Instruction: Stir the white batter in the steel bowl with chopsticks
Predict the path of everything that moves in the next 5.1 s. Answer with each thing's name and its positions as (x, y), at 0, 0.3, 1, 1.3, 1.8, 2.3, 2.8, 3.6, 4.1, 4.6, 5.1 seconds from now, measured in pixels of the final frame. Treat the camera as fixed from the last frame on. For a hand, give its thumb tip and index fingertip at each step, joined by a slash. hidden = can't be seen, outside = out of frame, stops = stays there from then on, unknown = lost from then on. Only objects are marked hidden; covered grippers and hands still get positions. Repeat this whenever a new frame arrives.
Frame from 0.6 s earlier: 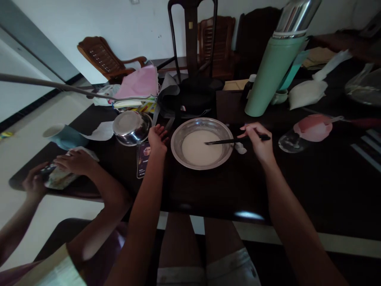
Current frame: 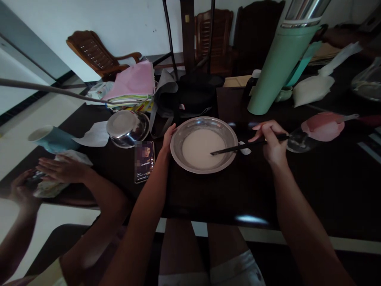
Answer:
pair of black chopsticks: (249, 145) (231, 144) (248, 145) (229, 145) (229, 146) (228, 147) (228, 147) (246, 148) stops
right hand: (259, 125)/(251, 131) (238, 134)/(235, 137) (257, 126)/(250, 130) (236, 136)/(233, 138) (236, 137)/(233, 139) (235, 138)/(232, 141) (235, 137)/(232, 141) (253, 129)/(246, 134) stops

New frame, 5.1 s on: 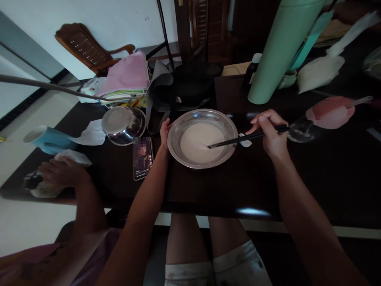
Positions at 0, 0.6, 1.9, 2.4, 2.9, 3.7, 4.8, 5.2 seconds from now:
pair of black chopsticks: (248, 137) (244, 140) (234, 135) (231, 136) (230, 137) (246, 140) (244, 140) (247, 136)
right hand: (255, 117)/(249, 125) (252, 120)/(245, 127) (238, 127)/(234, 129) (235, 129)/(232, 130) (235, 129)/(232, 130) (252, 119)/(246, 124) stops

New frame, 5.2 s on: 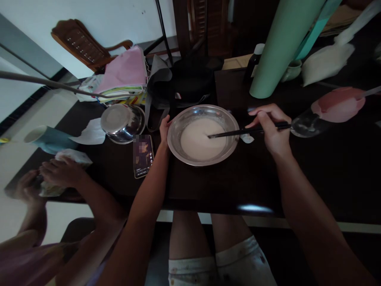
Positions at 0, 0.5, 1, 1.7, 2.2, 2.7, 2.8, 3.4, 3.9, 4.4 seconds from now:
pair of black chopsticks: (249, 131) (249, 129) (247, 129) (249, 134) (255, 133) (258, 131) (242, 136) (232, 137) (236, 137) (242, 136)
right hand: (256, 112)/(248, 117) (256, 111)/(249, 117) (252, 114)/(246, 118) (257, 112)/(250, 118) (261, 108)/(254, 114) (266, 106)/(258, 113) (250, 115)/(244, 120) (238, 124)/(234, 126) (242, 120)/(238, 123) (247, 117)/(243, 121)

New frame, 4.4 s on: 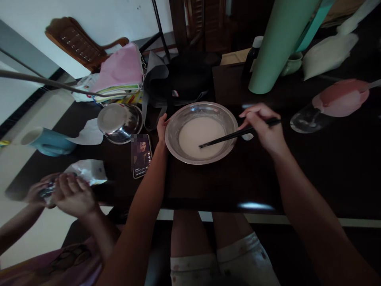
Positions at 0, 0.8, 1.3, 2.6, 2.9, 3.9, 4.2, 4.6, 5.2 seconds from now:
pair of black chopsticks: (240, 133) (254, 123) (255, 123) (230, 136) (249, 125) (238, 127) (242, 134) (254, 129) (251, 130)
right hand: (245, 114)/(241, 118) (259, 103)/(255, 106) (260, 103)/(256, 107) (234, 124)/(229, 124) (254, 109)/(248, 111) (240, 117)/(234, 120) (244, 115)/(238, 124) (257, 106)/(250, 113) (252, 110)/(246, 116)

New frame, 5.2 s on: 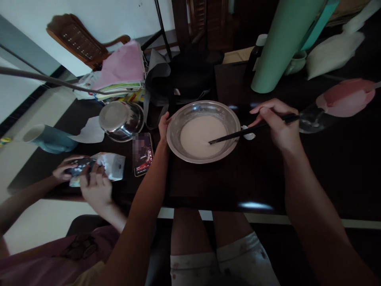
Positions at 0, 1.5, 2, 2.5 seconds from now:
pair of black chopsticks: (254, 130) (230, 131) (226, 133) (225, 134)
right hand: (256, 109)/(249, 116) (234, 124)/(229, 126) stops

